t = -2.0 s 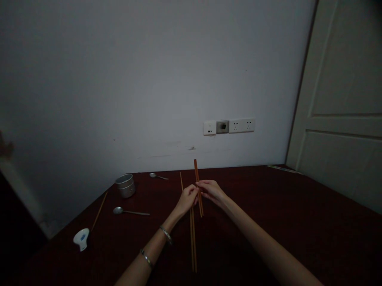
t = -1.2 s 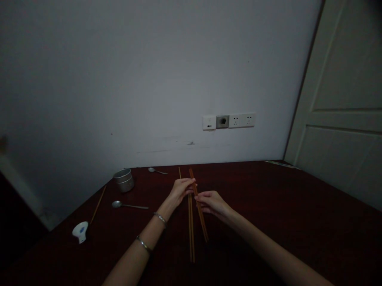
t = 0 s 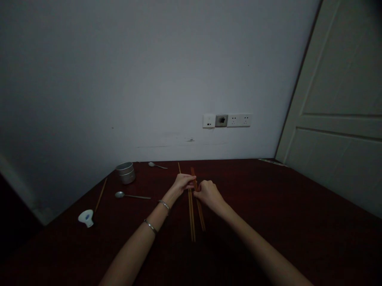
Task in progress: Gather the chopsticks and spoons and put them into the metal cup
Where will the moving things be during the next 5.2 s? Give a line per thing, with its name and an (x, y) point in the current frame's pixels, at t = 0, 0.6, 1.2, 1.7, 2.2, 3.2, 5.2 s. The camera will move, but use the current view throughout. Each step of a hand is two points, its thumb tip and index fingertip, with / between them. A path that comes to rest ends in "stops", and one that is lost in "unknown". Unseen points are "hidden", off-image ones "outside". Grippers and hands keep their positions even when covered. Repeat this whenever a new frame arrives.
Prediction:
pair of dark reddish-brown chopsticks: (198, 199) (199, 206) (198, 211) (198, 211) (197, 211) stops
left hand: (197, 177)/(196, 179) (191, 172)/(191, 179) (182, 173)/(184, 178) (181, 174)/(183, 179) (182, 177)/(183, 182) (191, 195)/(189, 197) unknown
right hand: (197, 191)/(198, 193) (196, 201)/(200, 196) (195, 206)/(196, 203) (196, 204)/(197, 205) (195, 202)/(197, 205) (194, 203)/(194, 203) (179, 168)/(181, 167)

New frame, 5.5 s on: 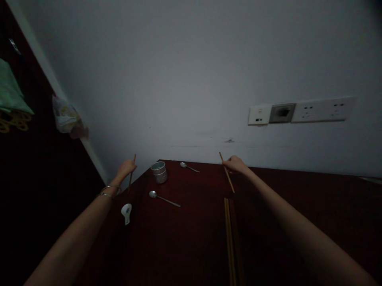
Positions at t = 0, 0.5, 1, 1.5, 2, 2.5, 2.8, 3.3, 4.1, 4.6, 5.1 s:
light wooden chopstick: (132, 173) (180, 150) (238, 201) (248, 214) (251, 220) (252, 223) (254, 225) (253, 224) (251, 228) (250, 230) (250, 245)
light wooden chopstick: (227, 172) (263, 196) (266, 219) (255, 216) (256, 220) (256, 223) (258, 225) (256, 225) (254, 228) (253, 230) (255, 246)
left hand: (138, 167)/(134, 167) (181, 142)/(182, 144) (239, 185)/(237, 185) (250, 199)/(247, 199) (248, 199)/(248, 198) (247, 201)/(249, 201) (249, 203)/(249, 204) (254, 206)/(249, 206) (250, 196)/(245, 204) (249, 199)/(245, 207) (235, 188)/(235, 196)
right hand: (223, 163)/(225, 168) (254, 175)/(252, 177) (254, 195)/(255, 196) (247, 196)/(250, 197) (248, 198)/(251, 199) (247, 202)/(252, 202) (248, 204)/(253, 204) (245, 214)/(246, 206) (246, 215)/(241, 211) (248, 221)/(249, 222) (250, 234)/(250, 229)

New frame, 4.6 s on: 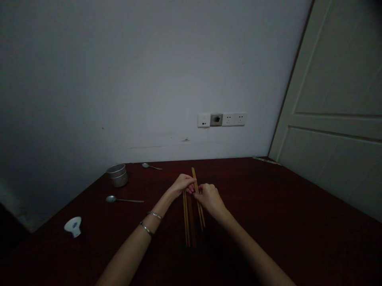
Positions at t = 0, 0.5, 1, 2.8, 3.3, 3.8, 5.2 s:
light wooden chopstick: (197, 198) (198, 208) (196, 213) stops
light wooden chopstick: (199, 197) (201, 208) (199, 213) stops
metal spoon with long thin handle: (122, 199) (122, 199) (122, 199) (122, 199) (122, 199) (128, 203) (197, 183)
left hand: (198, 179)/(195, 186) (189, 174)/(190, 180) (183, 172)/(185, 177) (178, 160)/(182, 162) unknown
right hand: (197, 194)/(197, 195) (199, 203)/(199, 201) (197, 208)/(197, 207) (196, 196)/(196, 201) (192, 189)/(190, 192) (197, 190)/(195, 193) (204, 160)/(203, 158)

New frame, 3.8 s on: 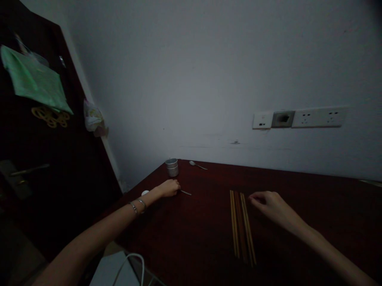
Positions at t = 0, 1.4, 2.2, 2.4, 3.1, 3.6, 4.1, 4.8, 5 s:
metal spoon with long thin handle: (180, 190) (255, 188) (257, 196) (258, 198) (256, 218) (256, 221) stops
left hand: (177, 190)/(178, 192) (256, 182)/(252, 181) (259, 190)/(256, 189) (260, 189)/(258, 189) (220, 172)/(221, 175) (217, 173)/(220, 176) (217, 174)/(219, 177) stops
right hand: (251, 198)/(248, 201) (264, 165)/(261, 163) (257, 173)/(256, 174) (258, 175)/(257, 176) (250, 193)/(252, 194) (248, 197)/(252, 199) (248, 200)/(251, 200) (263, 189)/(263, 191) (268, 200)/(267, 194)

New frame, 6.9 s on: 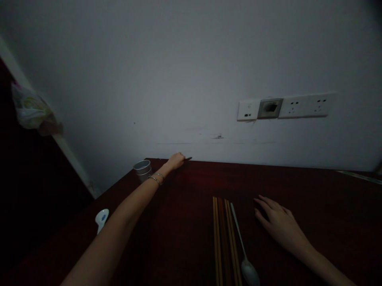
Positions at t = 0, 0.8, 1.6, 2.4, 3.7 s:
metal spoon with wider rounded handle: (184, 160) (242, 199) (263, 230) (261, 246) (255, 237)
left hand: (182, 161)/(183, 161) (250, 191)/(244, 187) (269, 219)/(264, 214) (205, 170)/(208, 176) (202, 174)/(206, 180)
right hand: (257, 211)/(255, 201) (258, 210)/(254, 201) (266, 191)/(263, 188) (249, 205)/(251, 206) (239, 206)/(250, 210)

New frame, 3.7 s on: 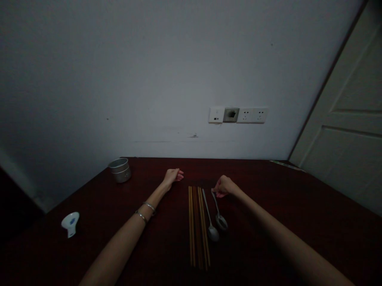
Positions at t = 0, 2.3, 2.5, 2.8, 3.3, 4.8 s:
white ceramic soup spoon with blue motif: (70, 223) hidden (76, 228) (117, 199) (210, 180) (224, 202)
right hand: (208, 191)/(215, 193) (229, 190)/(227, 184) (229, 190)/(227, 185) (230, 189)/(227, 185) (219, 175)/(215, 174) (223, 196)/(225, 197)

